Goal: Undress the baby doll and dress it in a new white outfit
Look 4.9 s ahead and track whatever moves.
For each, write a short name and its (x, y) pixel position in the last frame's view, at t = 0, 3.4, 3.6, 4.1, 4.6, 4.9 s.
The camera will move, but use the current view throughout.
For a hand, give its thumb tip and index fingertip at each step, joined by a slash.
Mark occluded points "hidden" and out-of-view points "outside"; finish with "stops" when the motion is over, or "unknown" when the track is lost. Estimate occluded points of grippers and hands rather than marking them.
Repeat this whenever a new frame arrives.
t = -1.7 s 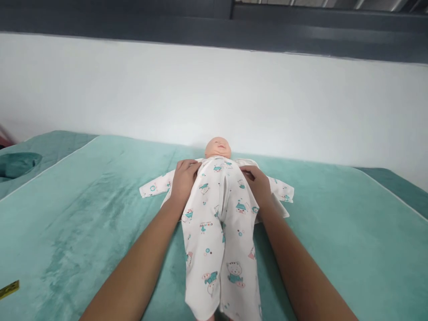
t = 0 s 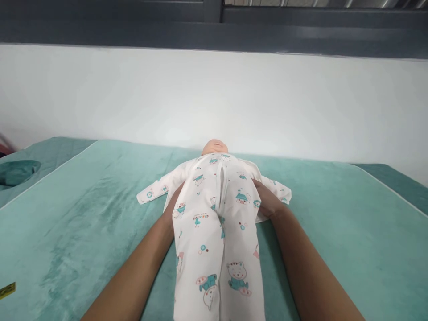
right hand: (237, 190)/(231, 186) (234, 185)/(234, 192) (237, 181)/(233, 185) (241, 176)/(236, 176) (241, 176)/(236, 176) (244, 182)/(239, 178)

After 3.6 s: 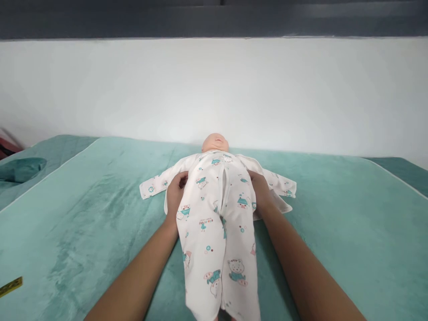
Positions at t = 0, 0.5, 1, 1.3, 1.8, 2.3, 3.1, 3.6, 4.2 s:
white patterned baby pants: (218, 227) (218, 226) (218, 226) (218, 228) (215, 236) (209, 236) (212, 263) (215, 260) (215, 247)
left hand: (192, 183)/(194, 176) (193, 178)/(198, 175) (190, 175)/(194, 171) (189, 174)/(193, 171) (169, 234)/(174, 230) outside/(191, 301) outside outside outside
right hand: (240, 176)/(235, 181) (244, 171)/(238, 172) (244, 172)/(239, 171) (247, 178)/(241, 174) outside/(210, 305) (209, 310)/(202, 312) outside outside outside

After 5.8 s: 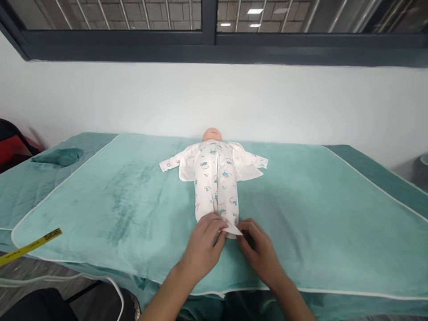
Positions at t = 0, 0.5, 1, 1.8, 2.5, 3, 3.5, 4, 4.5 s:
left hand: (223, 233)/(229, 231) (215, 240)/(220, 232) (210, 245)/(218, 243) (202, 181)/(208, 176) (209, 184)/(211, 176) (202, 181)/(204, 179) (186, 194)/(194, 192) (191, 200)/(197, 200) (190, 192)/(192, 196)
right hand: (241, 236)/(237, 237) (239, 242)/(247, 252) (233, 237)/(243, 247) (227, 184)/(222, 179) (224, 184)/(220, 180) (224, 183)/(221, 180) (234, 196)/(225, 198) (235, 202)/(226, 203) (242, 190)/(237, 189)

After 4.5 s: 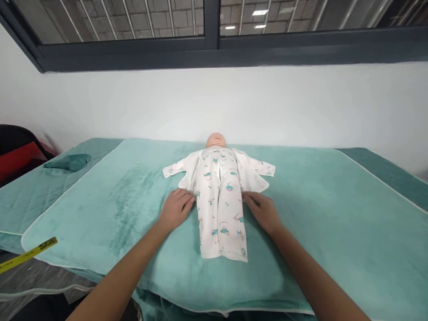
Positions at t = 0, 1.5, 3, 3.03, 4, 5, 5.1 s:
left hand: (193, 201)/(194, 204) (182, 188)/(181, 189) (218, 192)/(220, 196) (217, 191)/(220, 196) (216, 143)/(217, 145) (216, 142)/(217, 143) (216, 142)/(216, 142)
right hand: (247, 198)/(242, 198) (234, 186)/(226, 184) (242, 192)/(234, 193) (243, 192)/(235, 193) (223, 143)/(226, 147) (221, 142)/(219, 144) (221, 142)/(219, 144)

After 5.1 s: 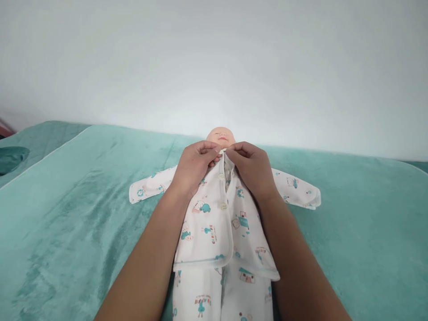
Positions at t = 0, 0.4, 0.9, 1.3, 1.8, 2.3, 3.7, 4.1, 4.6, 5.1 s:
left hand: (222, 153)/(222, 152) (223, 151)/(219, 152) (224, 150)/(221, 151) (225, 156)/(223, 151) (220, 160)/(221, 150) (221, 161)/(218, 150) (216, 162)/(217, 150) (214, 163)/(214, 147) (218, 161)/(217, 150) (218, 161)/(217, 148)
right hand: (231, 153)/(227, 156) (228, 153)/(223, 154) (228, 160)/(222, 159) (229, 157)/(222, 157) (224, 162)/(223, 155) stops

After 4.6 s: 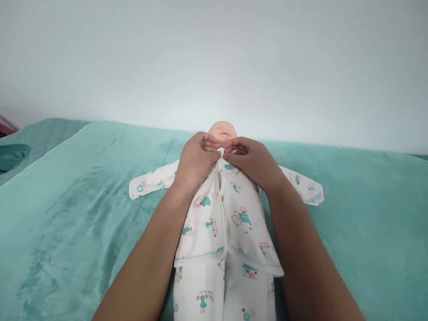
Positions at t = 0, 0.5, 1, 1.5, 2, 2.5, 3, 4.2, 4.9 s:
left hand: (220, 156)/(218, 144) (220, 156)/(218, 142) (220, 152)/(222, 146) (223, 150)/(228, 149) (223, 149)/(225, 147) (225, 147)/(226, 149) (221, 145)/(225, 145) (219, 174)/(219, 176) (225, 174)/(223, 178)
right hand: (227, 157)/(224, 150) (229, 157)/(224, 151) (230, 156)/(225, 153) (231, 154)/(228, 149) (230, 155)/(227, 152) (230, 153)/(230, 150) (230, 149)/(230, 145) (229, 182)/(242, 188) (233, 175)/(235, 181)

